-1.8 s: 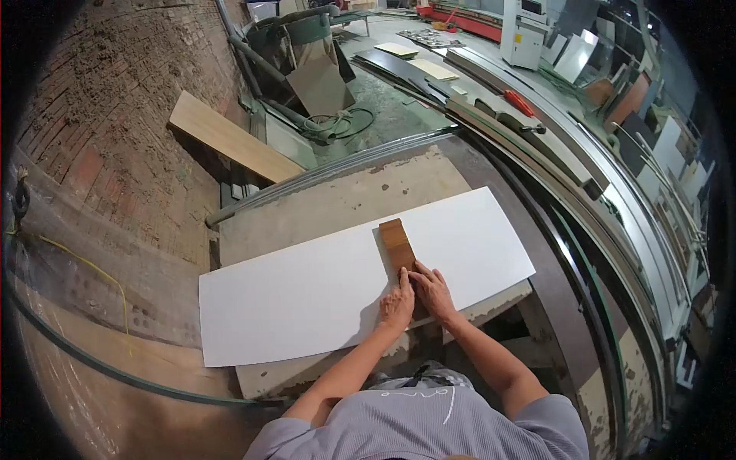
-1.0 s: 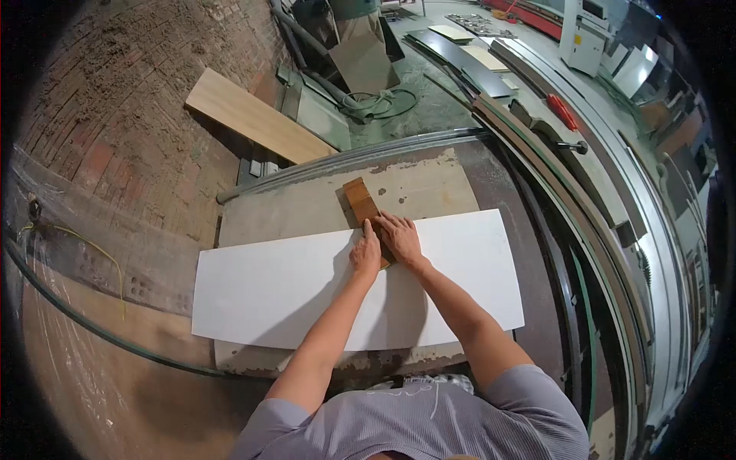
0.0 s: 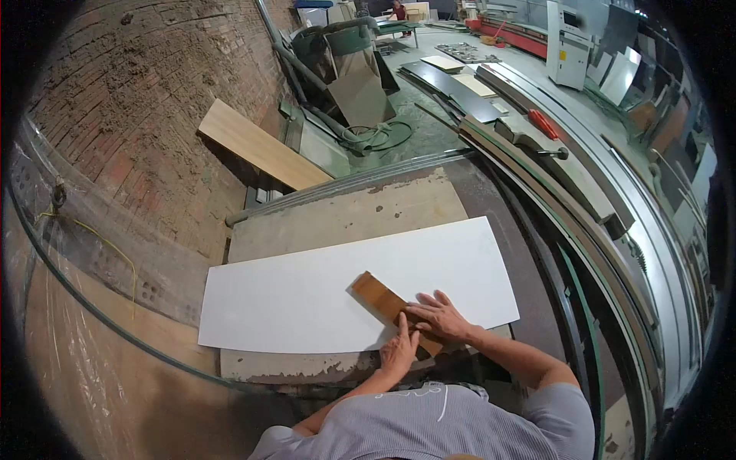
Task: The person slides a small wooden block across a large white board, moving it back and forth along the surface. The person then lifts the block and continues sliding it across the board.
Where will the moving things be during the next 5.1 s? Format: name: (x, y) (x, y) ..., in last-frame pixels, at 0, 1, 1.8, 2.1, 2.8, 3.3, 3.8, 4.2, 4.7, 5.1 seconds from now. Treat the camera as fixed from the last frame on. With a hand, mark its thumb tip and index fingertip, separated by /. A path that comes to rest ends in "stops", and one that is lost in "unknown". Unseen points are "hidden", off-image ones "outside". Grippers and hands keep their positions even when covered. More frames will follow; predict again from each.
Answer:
small brown wooden block: (397, 312) (394, 268) (392, 226) (396, 242) (409, 311) (411, 309) (425, 285) (425, 258) (432, 231) (433, 227)
left hand: (417, 331)/(397, 310) (407, 288)/(397, 270) (399, 242)/(392, 228) (403, 256)/(394, 242) (415, 335)/(403, 314) (416, 323)/(404, 303) (428, 296)/(419, 277) (430, 266)/(419, 249) (433, 241)/(424, 226) (435, 234)/(425, 219)
right hand: (418, 327)/(409, 308) (410, 282)/(406, 266) (405, 237)/(403, 223) (409, 253)/(410, 236) (423, 330)/(426, 309) (422, 331)/(425, 311) (433, 307)/(436, 288) (435, 276)/(436, 258) (438, 248)/(439, 232) (440, 242)/(441, 226)

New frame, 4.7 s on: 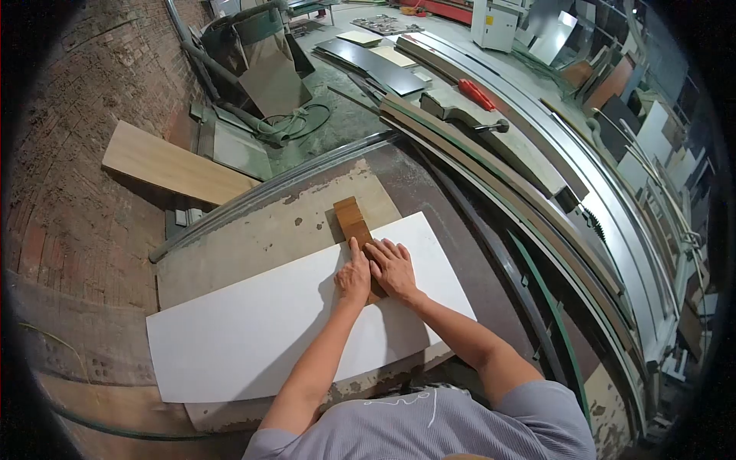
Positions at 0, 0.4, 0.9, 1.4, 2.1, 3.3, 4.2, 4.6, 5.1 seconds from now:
small brown wooden block: (361, 245) (362, 240) (379, 291) (386, 308) (382, 231) (392, 300) (398, 263) (391, 220) (397, 232)
left hand: (365, 256)/(351, 239) (366, 247)/(352, 230) (385, 304)/(369, 284) (393, 323)/(376, 302) (387, 241)/(372, 223) (395, 313)/(381, 292) (402, 275)/(388, 255) (394, 231)/(381, 214) (401, 239)/(388, 221)
right hand: (372, 264)/(370, 245) (373, 256)/(371, 237) (393, 312)/(391, 291) (403, 331)/(398, 310) (397, 246)/(392, 228) (404, 324)/(404, 301) (408, 283)/(407, 263) (405, 235)/(400, 219) (409, 248)/(408, 230)

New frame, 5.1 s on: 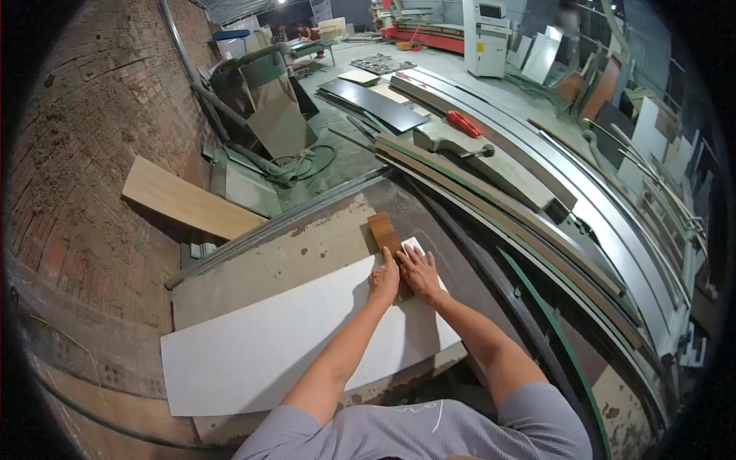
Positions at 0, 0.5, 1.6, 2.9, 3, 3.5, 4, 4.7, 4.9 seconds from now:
small brown wooden block: (391, 255) (421, 318) (401, 255) (384, 326) (382, 326) (359, 309) (353, 305) stops
left hand: (394, 261)/(383, 246) (425, 332)/(412, 311) (408, 266)/(395, 250) (389, 341)/(377, 321) (385, 343)/(373, 323) (361, 322)/(351, 306) (358, 324)/(346, 310) stops
right hand: (402, 269)/(400, 253) (433, 340)/(432, 322) (416, 269)/(412, 255) (398, 348)/(396, 329) (396, 350)/(393, 331) (374, 327)/(370, 310) (368, 322)/(363, 305) stops

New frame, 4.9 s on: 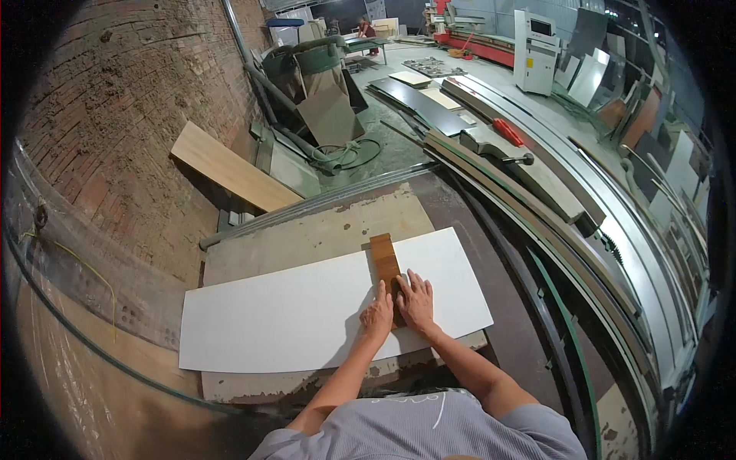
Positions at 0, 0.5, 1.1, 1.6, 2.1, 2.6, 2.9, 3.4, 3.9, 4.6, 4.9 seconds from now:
small brown wooden block: (389, 278) (387, 278) (388, 288) (390, 289) (389, 287) (385, 267) (386, 244) (392, 278) (361, 321) (349, 246) (353, 237)
left hand: (390, 296)/(381, 282) (389, 296)/(379, 281) (390, 306)/(379, 292) (389, 310)/(378, 292) (390, 308)/(377, 290) (390, 285)/(378, 270) (388, 258)/(376, 246) (395, 297)/(384, 281) (363, 337)/(353, 318) (354, 262)/(340, 251) (355, 252)/(346, 240)

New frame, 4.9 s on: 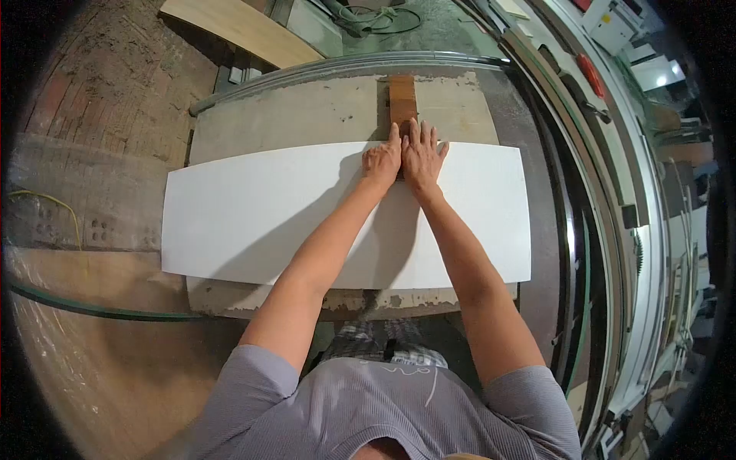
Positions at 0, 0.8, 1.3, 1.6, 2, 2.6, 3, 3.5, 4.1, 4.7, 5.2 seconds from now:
small brown wooden block: (404, 122) (352, 262) (356, 206) (365, 164) (372, 125) (373, 189) (326, 263) (327, 221) (335, 149) (343, 128) (331, 216)
left hand: (402, 143)/(391, 123) (348, 288)/(340, 262) (351, 236)/(343, 210) (362, 191)/(354, 168) (371, 146)/(361, 129) (370, 216)/(365, 192) (325, 290)/(318, 266) (323, 246)/(317, 224) (333, 173)/(325, 157) (340, 148)/(334, 132) (327, 241)/(322, 221)

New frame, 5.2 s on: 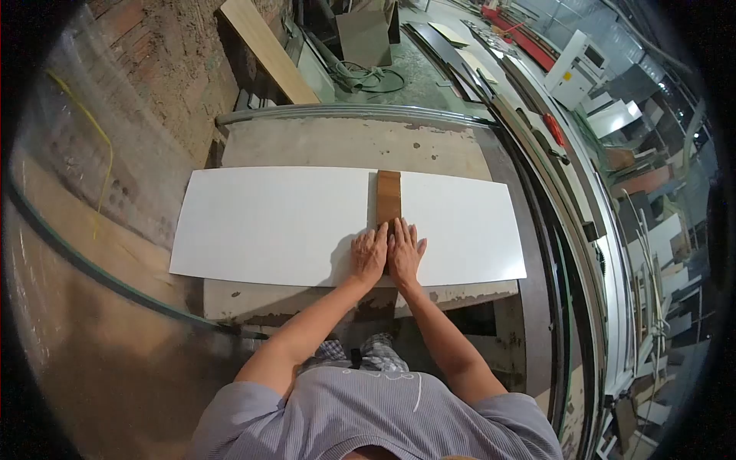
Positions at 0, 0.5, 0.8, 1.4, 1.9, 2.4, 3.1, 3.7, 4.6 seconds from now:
small brown wooden block: (389, 220) (351, 259) (353, 225) (361, 163) (364, 162) (367, 225) (344, 237) (336, 181) (341, 170)
left hand: (386, 239)/(383, 222) (352, 283)/(345, 263) (352, 249)/(345, 229) (364, 180)/(353, 167) (366, 178)/(358, 165) (365, 248)/(361, 227) (349, 260)/(339, 240) (339, 201)/(329, 185) (344, 187)/(334, 172)
right hand: (390, 238)/(399, 220) (357, 283)/(364, 261) (359, 247)/(365, 227) (365, 181)/(371, 165) (368, 178)/(373, 163) (372, 243)/(378, 226) (354, 258)/(356, 238) (343, 201)/(346, 184) (347, 187)/(351, 171)

